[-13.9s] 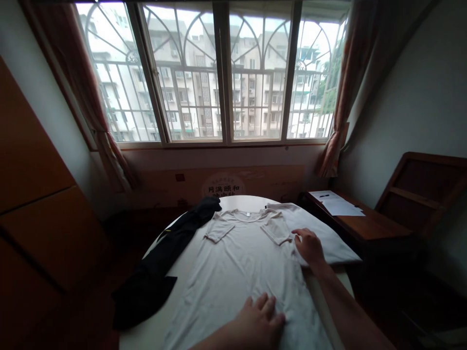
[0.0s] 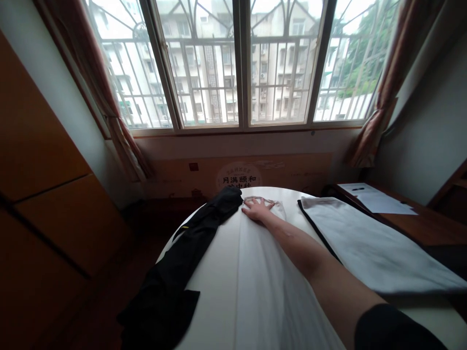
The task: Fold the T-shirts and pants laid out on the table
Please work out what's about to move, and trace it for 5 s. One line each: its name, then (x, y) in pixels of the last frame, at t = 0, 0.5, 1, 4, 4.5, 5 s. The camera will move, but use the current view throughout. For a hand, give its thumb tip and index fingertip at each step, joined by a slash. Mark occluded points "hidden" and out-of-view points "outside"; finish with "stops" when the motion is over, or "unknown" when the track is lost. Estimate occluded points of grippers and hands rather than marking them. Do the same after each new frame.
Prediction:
white T-shirt: (274, 282) (274, 284) (286, 336) hidden outside (282, 306)
right hand: (242, 207)/(244, 201) (245, 203)/(246, 199) (324, 293)/(307, 272) unknown

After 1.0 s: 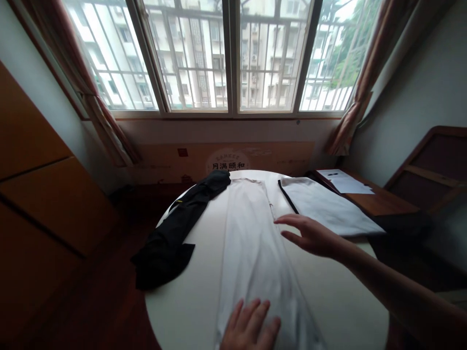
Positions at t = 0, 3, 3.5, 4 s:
white T-shirt: (255, 262) hidden (271, 301) (257, 254)

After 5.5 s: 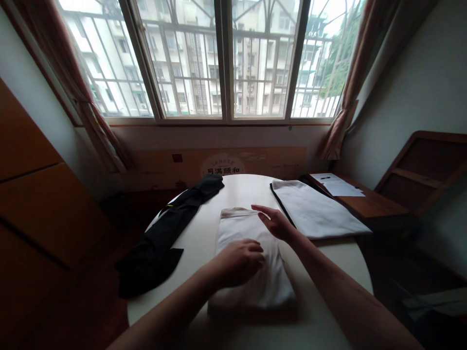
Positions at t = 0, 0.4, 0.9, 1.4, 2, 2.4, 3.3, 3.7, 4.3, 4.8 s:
white T-shirt: (250, 256) (249, 252) (245, 252) (243, 250) (245, 260) (245, 258) (246, 254) (245, 249) (259, 246) (337, 216)
left hand: (260, 263)/(264, 266) (284, 319)/(301, 301) (282, 324)/(299, 301) (274, 301)/(287, 284) (236, 229)/(232, 219) (238, 267)/(241, 255) (208, 305)/(226, 291) (222, 287)/(229, 280) (233, 263)/(236, 263) (303, 149)/(294, 165)
right hand: (258, 215)/(250, 208) (241, 252)/(230, 238) (226, 227)/(223, 216) (236, 211)/(231, 202) (266, 339)/(247, 290) (284, 319)/(263, 297) (278, 307)/(264, 291) (282, 313)/(258, 276) (313, 275)/(300, 269) (387, 170)/(367, 169)

